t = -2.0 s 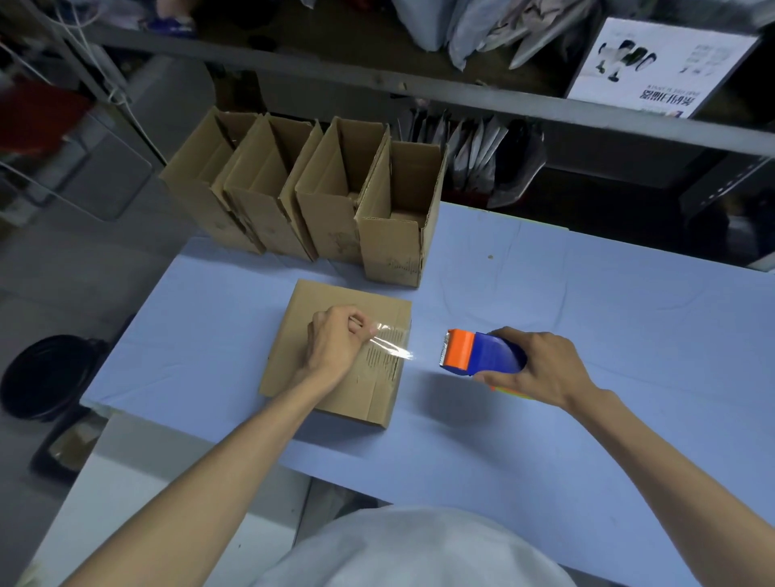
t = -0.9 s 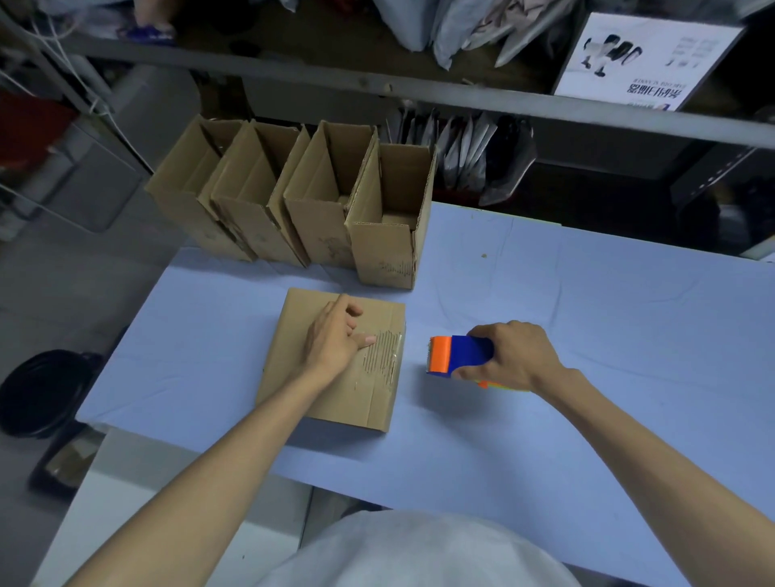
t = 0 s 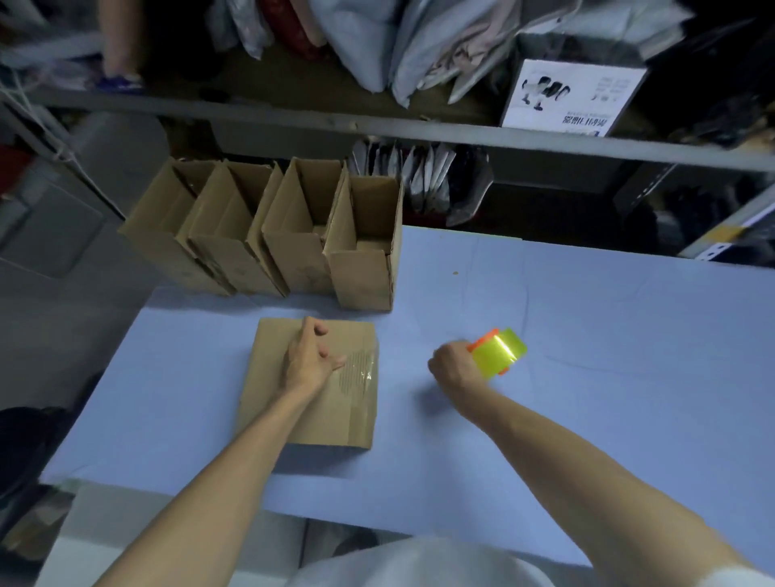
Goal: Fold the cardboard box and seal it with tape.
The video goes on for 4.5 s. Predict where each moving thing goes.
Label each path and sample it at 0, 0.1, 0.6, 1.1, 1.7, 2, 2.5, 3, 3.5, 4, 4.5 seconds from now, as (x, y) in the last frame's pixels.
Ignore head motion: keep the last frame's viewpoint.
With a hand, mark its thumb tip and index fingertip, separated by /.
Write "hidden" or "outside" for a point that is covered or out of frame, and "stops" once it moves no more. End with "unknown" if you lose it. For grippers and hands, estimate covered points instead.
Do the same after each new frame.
small brown cardboard box: (310, 382) (311, 369) (305, 375) (305, 375) (305, 375) (305, 375) (307, 377) (307, 370) (305, 362) stops
orange and blue tape dispenser: (487, 353) (520, 330) (421, 344) (422, 344) (424, 364) (444, 363) (439, 372) (431, 375) (438, 346) (458, 331) (448, 362)
left hand: (347, 357)/(328, 335) (341, 348)/(324, 328) (365, 329)/(358, 325) (377, 324)/(388, 329) (340, 334)/(340, 342) (332, 353)/(331, 359) (340, 371)/(314, 354) (335, 368)/(316, 324) (333, 366)/(304, 320) (331, 355)/(302, 312) (370, 370)/(350, 307)
right hand: (465, 374)/(452, 377) (482, 337)/(473, 340) (408, 364)/(421, 329) (404, 368)/(415, 328) (435, 392)/(421, 349) (459, 386)/(443, 350) (430, 375)/(443, 359) (413, 377)/(437, 365) (398, 351)/(389, 346) (458, 352)/(467, 323) (448, 379)/(444, 351)

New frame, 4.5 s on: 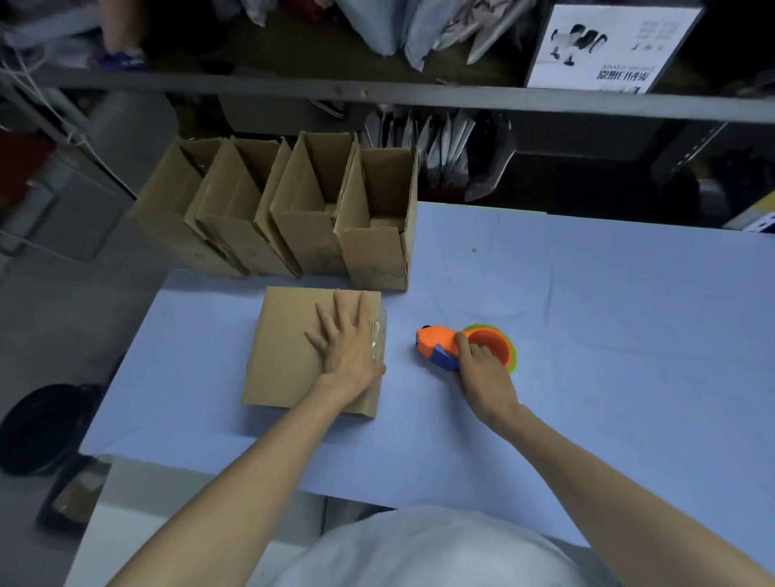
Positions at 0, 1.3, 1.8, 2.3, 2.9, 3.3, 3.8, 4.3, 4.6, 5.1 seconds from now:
small brown cardboard box: (316, 351) (356, 360) (354, 353) (355, 354) (354, 341) (351, 343) (359, 369) (357, 370) (344, 366) (467, 290)
left hand: (384, 357)/(362, 293) (344, 350)/(297, 303) (351, 343)/(299, 299) (332, 345)/(299, 295) (317, 304)/(308, 282) (321, 316)/(320, 324) (348, 367)/(334, 325) (336, 363)/(333, 318) (304, 329)/(303, 316) (410, 239)/(394, 208)
right hand: (466, 366)/(461, 337) (348, 347)/(398, 315) (348, 322)/(396, 312) (362, 313)/(398, 307) (350, 329)/(343, 317) (337, 319)/(348, 325) (362, 352)/(356, 320) (367, 357)/(354, 315) (379, 312)/(385, 278) (523, 299)/(520, 294)

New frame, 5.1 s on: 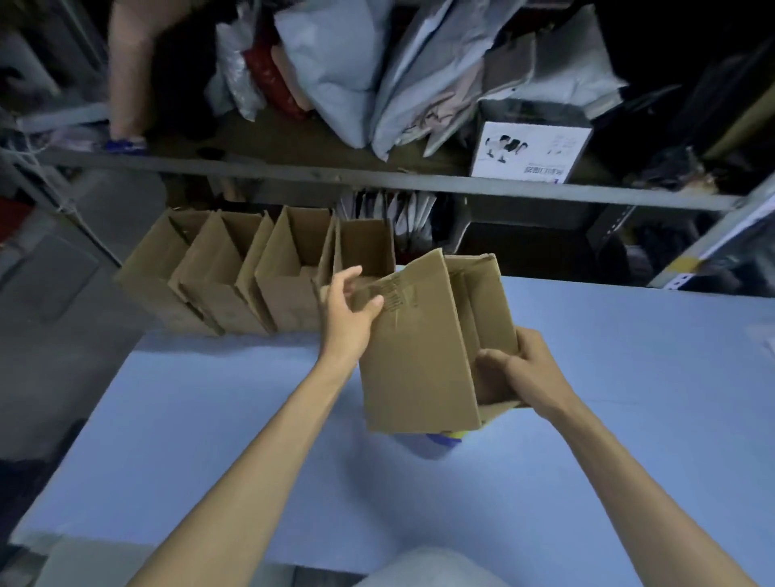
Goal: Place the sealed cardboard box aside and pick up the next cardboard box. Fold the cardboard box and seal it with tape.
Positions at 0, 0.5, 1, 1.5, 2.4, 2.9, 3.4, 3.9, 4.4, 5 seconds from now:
small brown cardboard box: (434, 344) (520, 303) (515, 295) stops
small brown cardboard box: (364, 251) (364, 251) (364, 251) (382, 280) (401, 318) (342, 390) (324, 387) (298, 439) (291, 444) (281, 447)
orange and blue tape dispenser: (446, 439) (446, 439) (446, 439) (446, 439) (446, 439) (446, 439) (446, 439) (446, 439) (446, 439) (432, 404)
left hand: (382, 298)/(368, 273) (514, 301)/(499, 289) (495, 287)/(500, 265) (460, 255)/(451, 236) (368, 290)/(367, 297) (359, 317)/(345, 321) (300, 357)/(300, 330) (342, 385)/(346, 386) (339, 382)/(344, 378) (346, 418)/(341, 377)
right hand: (481, 351)/(478, 347) (564, 313)/(552, 303) (550, 299)/(543, 294) (551, 282)/(574, 274) (435, 320)/(439, 298) (366, 361)/(365, 322) (352, 363)/(377, 343) (360, 418)/(369, 405) (347, 422)/(348, 430) (426, 414)/(436, 401)

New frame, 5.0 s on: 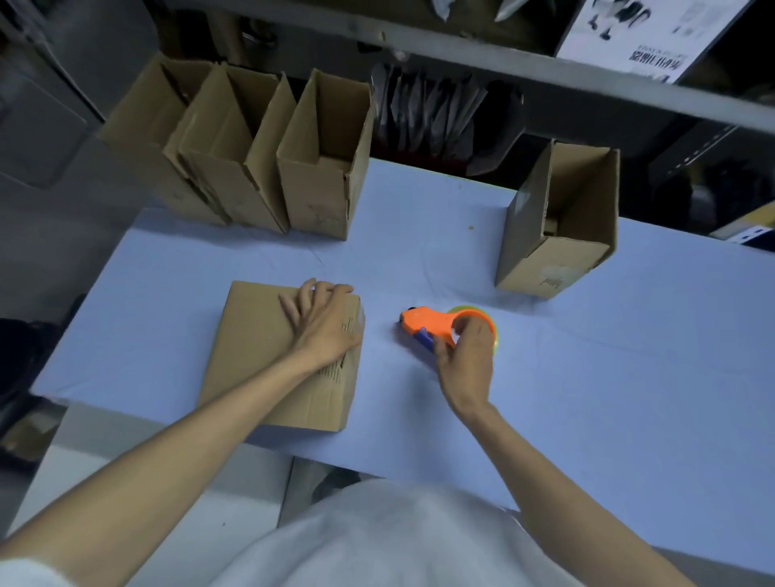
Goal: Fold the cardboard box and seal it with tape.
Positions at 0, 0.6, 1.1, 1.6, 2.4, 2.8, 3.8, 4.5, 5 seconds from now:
orange and blue tape dispenser: (448, 330) (440, 319) (445, 335) (443, 328) (434, 329) (442, 331) (430, 327) (426, 329) (404, 328)
left hand: (354, 334)/(352, 291) (386, 299)/(399, 275) (411, 313)/(422, 311) (398, 304)/(411, 294) (369, 320)/(387, 320) (335, 313)/(340, 315) (321, 313)/(308, 312) (316, 314)/(294, 300) (313, 316)/(278, 268)
right hand: (441, 340)/(453, 328) (442, 350)/(465, 342) (456, 368)/(460, 345) (453, 364)/(453, 318) (430, 365)/(447, 321) (447, 366)/(460, 330) (423, 327)/(451, 318) (415, 330)/(444, 319) (379, 326)/(382, 307)

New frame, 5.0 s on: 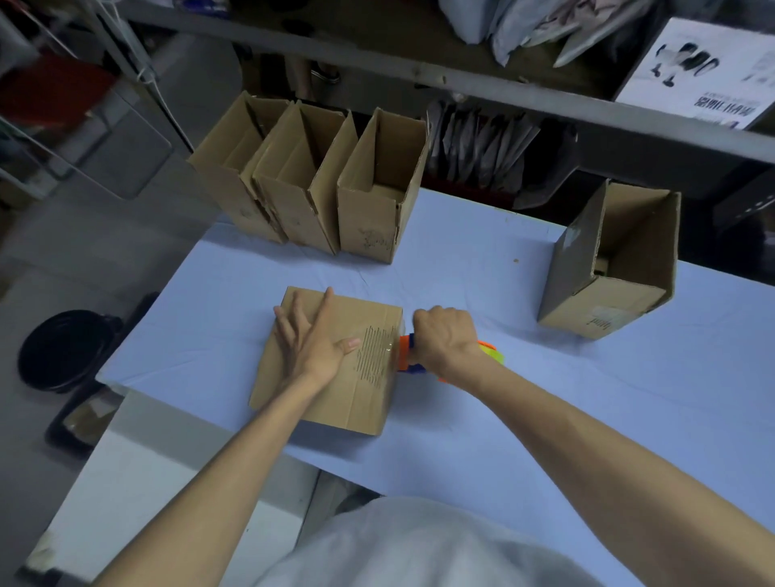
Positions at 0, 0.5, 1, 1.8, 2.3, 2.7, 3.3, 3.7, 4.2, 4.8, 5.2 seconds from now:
orange and blue tape dispenser: (442, 355) (525, 327) (464, 354) (474, 352) (475, 374) (465, 381) (458, 384) (450, 383) (443, 384) (439, 389) (430, 381)
left hand: (355, 334)/(328, 285) (354, 333)/(324, 283) (410, 326)/(420, 318) (412, 335)/(418, 343) (361, 339)/(355, 347) (349, 346)/(345, 354) (344, 354)/(348, 360) (353, 350)/(336, 347) (342, 360)/(285, 318) (375, 377)/(375, 361) (375, 377)/(376, 358)
right hand: (418, 350)/(423, 331) (477, 326)/(467, 326) (447, 357)/(458, 329) (453, 386)/(465, 334) (485, 401)/(477, 357) (478, 407)/(471, 366) (471, 401)/(477, 374) (463, 401)/(471, 375) (454, 400)/(463, 375) (433, 403)/(461, 379) (406, 367)/(429, 361)

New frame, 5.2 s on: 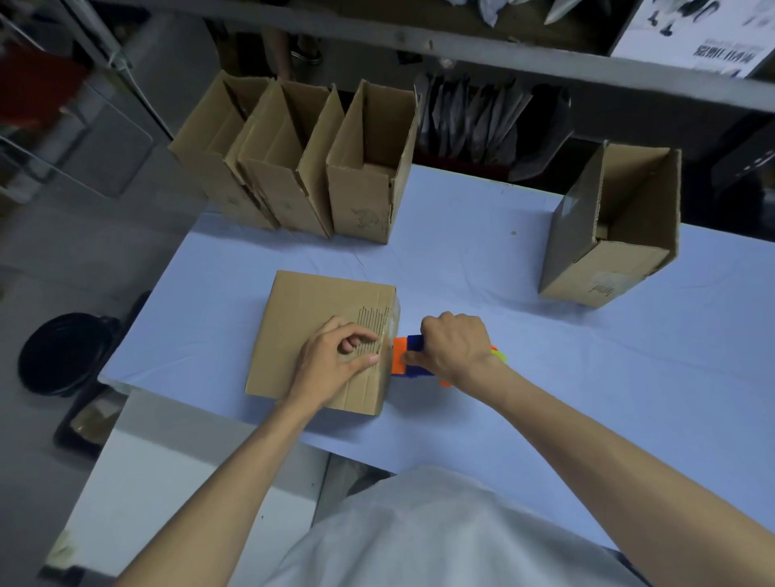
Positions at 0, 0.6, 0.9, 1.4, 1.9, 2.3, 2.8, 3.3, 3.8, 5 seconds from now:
small brown cardboard box: (323, 343) (321, 349) (322, 341) (323, 342) (326, 340) (320, 324) (344, 311) (350, 311) (347, 307) (356, 330)
orange and blue tape dispenser: (434, 357) (490, 342) (499, 321) (480, 319) (486, 334) stops
left hand: (377, 358)/(377, 340) (376, 363)/(372, 346) (380, 352)/(368, 339) (397, 338)/(367, 317) (396, 317)/(385, 284) (362, 266)/(334, 245) (331, 295)/(283, 297) (337, 284)/(280, 289) (320, 267)/(270, 280) (334, 314)/(335, 297)
right hand: (408, 346)/(431, 339) (443, 340)/(438, 339) (462, 306)/(468, 305) (485, 350)/(475, 300) (431, 364)/(438, 353) (382, 320)/(374, 326) (365, 297)/(399, 259) (367, 267)/(414, 263) (365, 263)/(388, 230) (364, 325)/(354, 288)

